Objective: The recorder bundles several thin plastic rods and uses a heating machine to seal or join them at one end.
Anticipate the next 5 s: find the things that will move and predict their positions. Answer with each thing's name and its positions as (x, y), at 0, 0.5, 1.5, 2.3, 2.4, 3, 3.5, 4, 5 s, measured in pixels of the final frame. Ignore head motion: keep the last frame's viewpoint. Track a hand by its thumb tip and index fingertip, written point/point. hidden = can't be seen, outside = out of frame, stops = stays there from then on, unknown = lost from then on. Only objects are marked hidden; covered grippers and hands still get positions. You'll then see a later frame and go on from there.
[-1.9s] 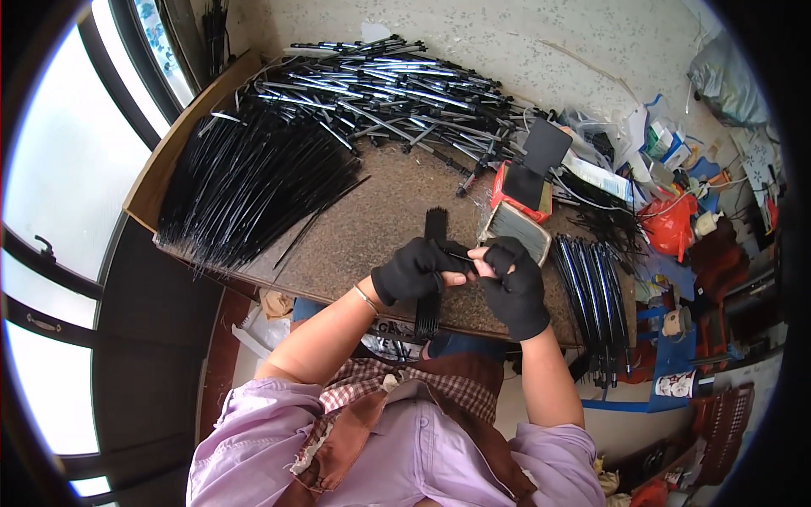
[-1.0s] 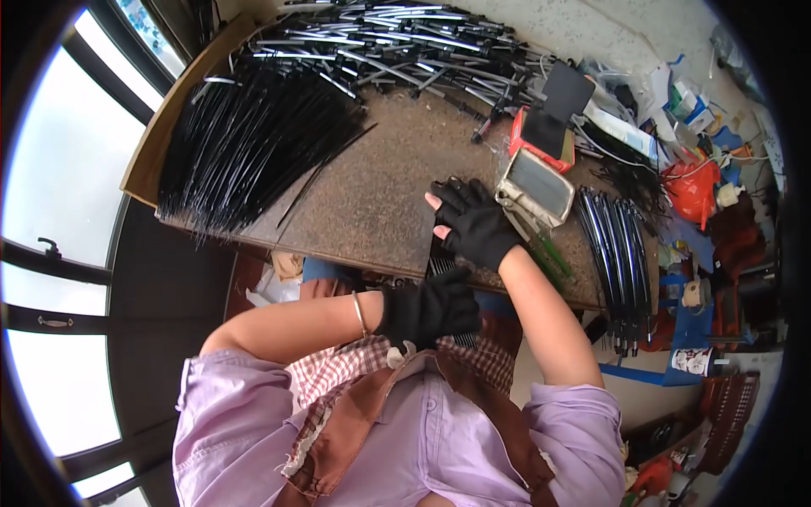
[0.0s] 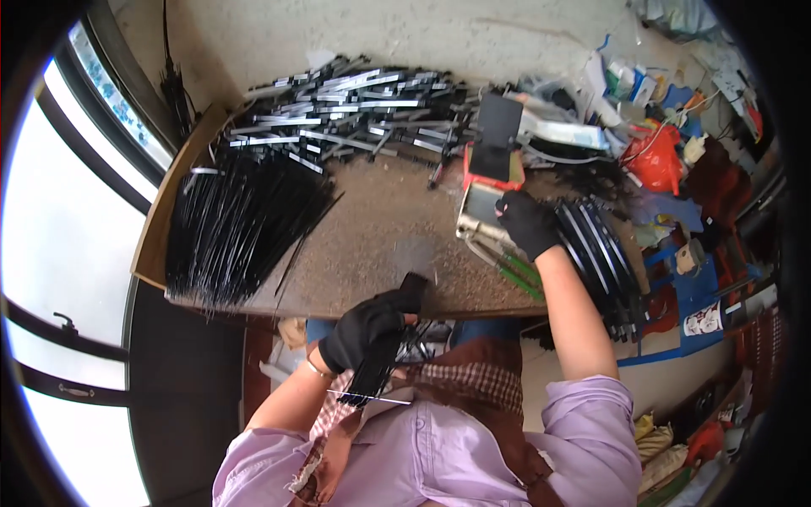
bundle of black umbrella ribs: (387, 340) (382, 347) (382, 344) (481, 222) (503, 210) (475, 192) (478, 260) (439, 316) (437, 255)
umbrella shaft with black fittings: hidden hidden hidden hidden hidden (266, 74) (392, 288) (401, 323) (425, 246)
thin metal wire: (370, 398) (344, 421) (354, 412) hidden hidden hidden hidden hidden hidden
thin metal wire: hidden (443, 291) (424, 275) hidden hidden hidden (450, 204) (428, 256) (454, 199)
left hand: (406, 337)/(413, 316) (398, 343)/(407, 327) (402, 340)/(409, 321) (458, 222)/(471, 191) (403, 147)/(389, 138) (283, 68)/(261, 61) (384, 199)/(419, 137) (395, 274)/(390, 221) (428, 232)/(447, 162)
right hand: (494, 217)/(499, 213) (463, 303)/(464, 304) (472, 282)/(471, 278) (512, 171)/(513, 149) (623, 183)/(573, 145) (511, 136)/(500, 121) (510, 197)/(485, 150) (450, 268)/(439, 207) (471, 226)/(469, 139)

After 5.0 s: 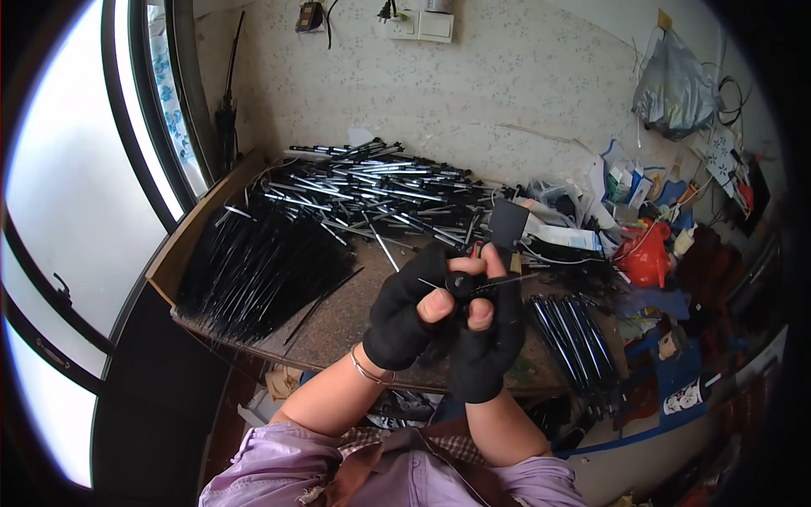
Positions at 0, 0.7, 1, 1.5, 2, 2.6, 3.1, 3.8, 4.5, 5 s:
bundle of black umbrella ribs: (456, 323) (441, 304) (434, 310) (422, 346) (387, 368) (383, 343) (359, 337) (366, 337) (367, 325) (366, 333)
umbrella shaft with black fittings: (449, 317) (442, 298) (435, 304) (421, 334) (384, 360) (384, 336) (359, 330) (368, 329) (367, 317) (365, 324)
green-handled pliers: (490, 338) (490, 338) (490, 338) (490, 338) (490, 338) (461, 340) (431, 373) (419, 378) (417, 370) (428, 368)
thin metal wire: (473, 288) (456, 251) (460, 250) (440, 294) (404, 369) (401, 340) (377, 335) hidden hidden hidden
left hand: (455, 307)/(470, 262) (449, 258)/(454, 226) (450, 257)/(441, 226) (448, 335)/(444, 294) (420, 371)/(404, 355) (422, 354)/(400, 340) (380, 351)/(378, 314) (394, 357)/(395, 310) (416, 350)/(395, 297) (425, 350)/(398, 308)
right hand: (483, 306)/(488, 249) (474, 255)/(469, 232) (464, 264)/(463, 240) (434, 326)/(448, 328) (424, 397)/(419, 367) (464, 386)/(467, 381) (470, 417)/(483, 408) (428, 415)/(422, 380) (429, 402)/(426, 371) (420, 405)/(422, 393)

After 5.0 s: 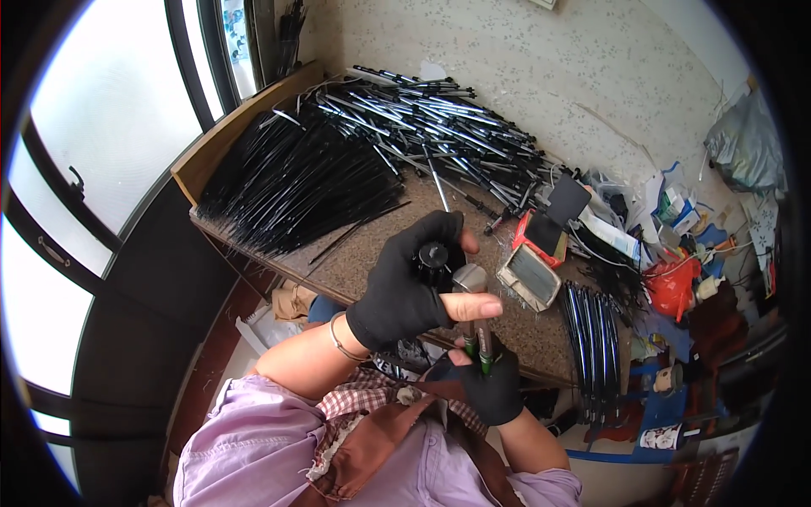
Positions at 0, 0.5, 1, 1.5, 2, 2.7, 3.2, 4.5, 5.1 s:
bundle of black umbrella ribs: (432, 271) (445, 281) (413, 303) (552, 283) (508, 295) (484, 274) (487, 286) (498, 323) (502, 296)
umbrella shaft with black fittings: (433, 261) (446, 274) (416, 297) (552, 283) (515, 288) (488, 255) (493, 268) (518, 305) (511, 275)
green-handled pliers: (476, 326) (479, 334) (520, 326) (531, 353) (531, 353) (531, 353) (531, 353) (531, 353) hidden
thin metal wire: hidden hidden hidden hidden (481, 275) hidden hidden (546, 321) (514, 277)
left hand: (496, 307)/(473, 252) (503, 305)/(479, 251) (445, 297)/(461, 230) (366, 309)/(437, 217) (506, 300)/(542, 255) (498, 255)/(489, 213) (497, 283)/(497, 251) (513, 304)/(512, 292) (506, 276)/(516, 250)
right hand: (446, 363)/(450, 350) (453, 367)/(461, 354) (516, 341)/(534, 342) (585, 270)/(585, 254) (504, 305)/(508, 280) (495, 262)/(510, 247) (493, 297)/(506, 269) (530, 317)/(552, 286) (510, 296)/(522, 282)

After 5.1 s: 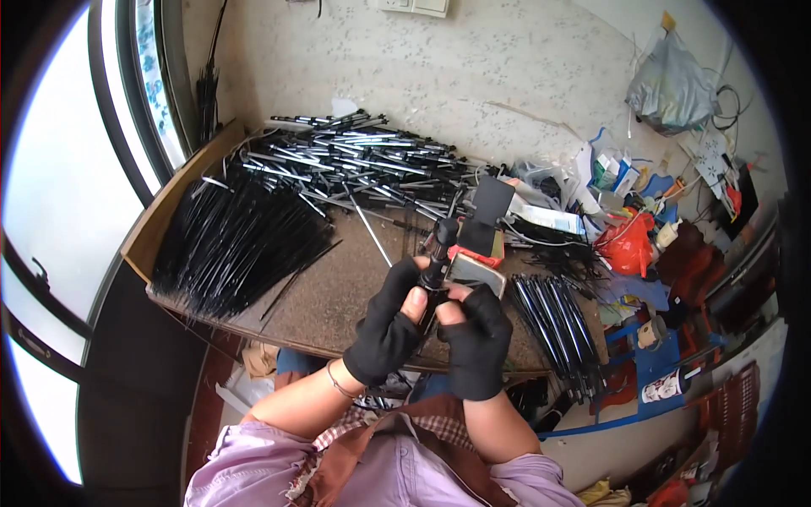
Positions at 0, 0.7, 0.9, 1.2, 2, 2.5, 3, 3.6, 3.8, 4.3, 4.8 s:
bundle of black umbrella ribs: (427, 311) (416, 310) (412, 311) (404, 311) (395, 313) (402, 319) (373, 303) (350, 302) (367, 296) (371, 293) (359, 295)
umbrella shaft with black fittings: (431, 289) (421, 295) (417, 293) (408, 295) (402, 288) (410, 298) (368, 288) (348, 286) (371, 283) (380, 279) (366, 284)
green-handled pliers: hidden hidden hidden hidden hidden hidden (458, 332) (429, 341) (416, 367) (430, 341) (437, 324)
thin metal wire: (435, 290) (435, 312) (431, 307) (426, 301) (421, 292) hidden hidden hidden hidden hidden hidden
left hand: (422, 292)/(430, 264) (420, 306)/(426, 272) (433, 309)/(428, 267) (421, 321)/(429, 290) (424, 298)/(419, 277) (440, 303)/(438, 275) (408, 321)/(417, 269) (395, 351)/(390, 251) (406, 347)/(415, 279) (420, 322)/(418, 283) (410, 339)/(403, 284)
right hand: (437, 308)/(446, 292) (423, 307)/(427, 297) (432, 300)/(436, 292) (423, 309)/(428, 298) (412, 299)/(426, 289) (426, 322)/(438, 275) (464, 361)/(470, 344) (463, 394)/(467, 383) (421, 395)/(420, 371) (424, 390)/(421, 364) (437, 365)/(447, 326)

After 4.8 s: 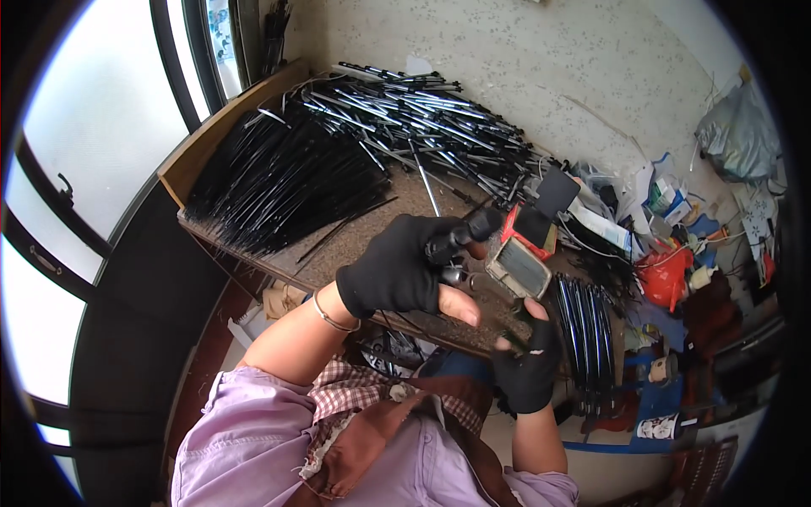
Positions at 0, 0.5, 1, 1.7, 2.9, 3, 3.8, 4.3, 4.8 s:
bundle of black umbrella ribs: (428, 261) (429, 267) (435, 270) (522, 343) hidden hidden hidden hidden hidden
umbrella shaft with black fittings: (438, 251) (435, 254) (444, 261) (526, 346) hidden hidden hidden hidden hidden
green-handled pliers: (492, 308) (462, 335) (492, 335) hidden (496, 319) stops
smartphone in red case: hidden hidden hidden hidden hidden hidden hidden (295, 503) (446, 421)
left hand: (476, 320)/(475, 260) (501, 304)/(482, 265) (494, 288)/(481, 242) (506, 411)/(536, 384) (322, 467)/(322, 459) (323, 463)/(324, 454) (315, 463)/(317, 458) outside (383, 484)/(389, 460)
right hand: (478, 350)/(497, 312) (438, 384)/(436, 368) (472, 355)/(476, 340) (530, 303)/(518, 294) (368, 433)/(378, 425) (368, 431)/(377, 424) (340, 432)/(343, 428) (335, 432)/(342, 426) (506, 423)/(419, 395)

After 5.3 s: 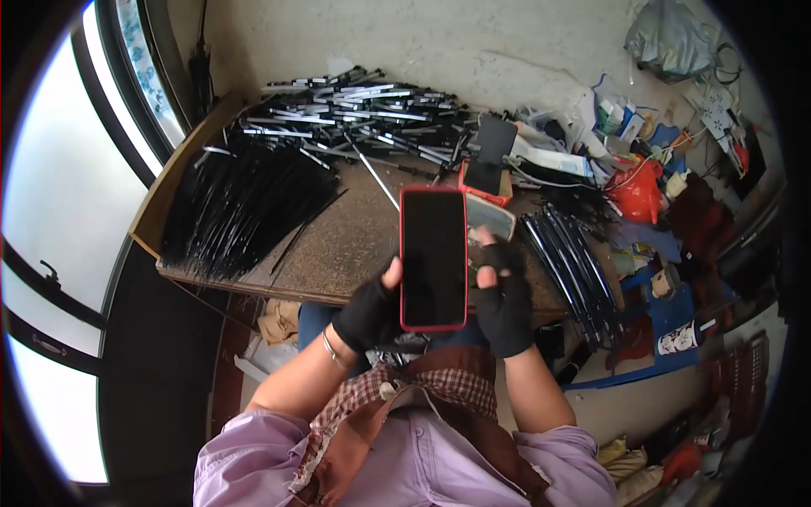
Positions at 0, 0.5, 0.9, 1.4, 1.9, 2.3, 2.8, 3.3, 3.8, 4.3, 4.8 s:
smartphone in red case: (433, 259) (414, 208) (418, 196) (513, 159) (495, 150) (495, 151) (498, 153) (490, 138) (486, 133) stops
bundle of black umbrella ribs: hidden hidden hidden hidden (302, 236) (304, 230) (303, 228) (292, 196) (304, 167) (464, 210) (470, 194)
left hand: (398, 258)/(441, 257) (386, 205)/(414, 201) (398, 195)/(423, 188) (349, 226)/(339, 202) (313, 238)/(296, 215) (306, 238)/(297, 222) (304, 237)/(304, 217) (303, 195)/(293, 180) (341, 176)/(335, 171) (448, 246)/(462, 221) (418, 178)/(419, 154)
right hand: (475, 279)/(473, 243) (422, 290)/(425, 247) (419, 247)/(449, 198) (484, 172)/(513, 164) (492, 159)/(520, 134) (494, 149)/(512, 117) (473, 166)/(524, 157) (483, 167)/(502, 138) (466, 189)/(474, 159) (456, 209)/(470, 171) (475, 175)/(484, 167)

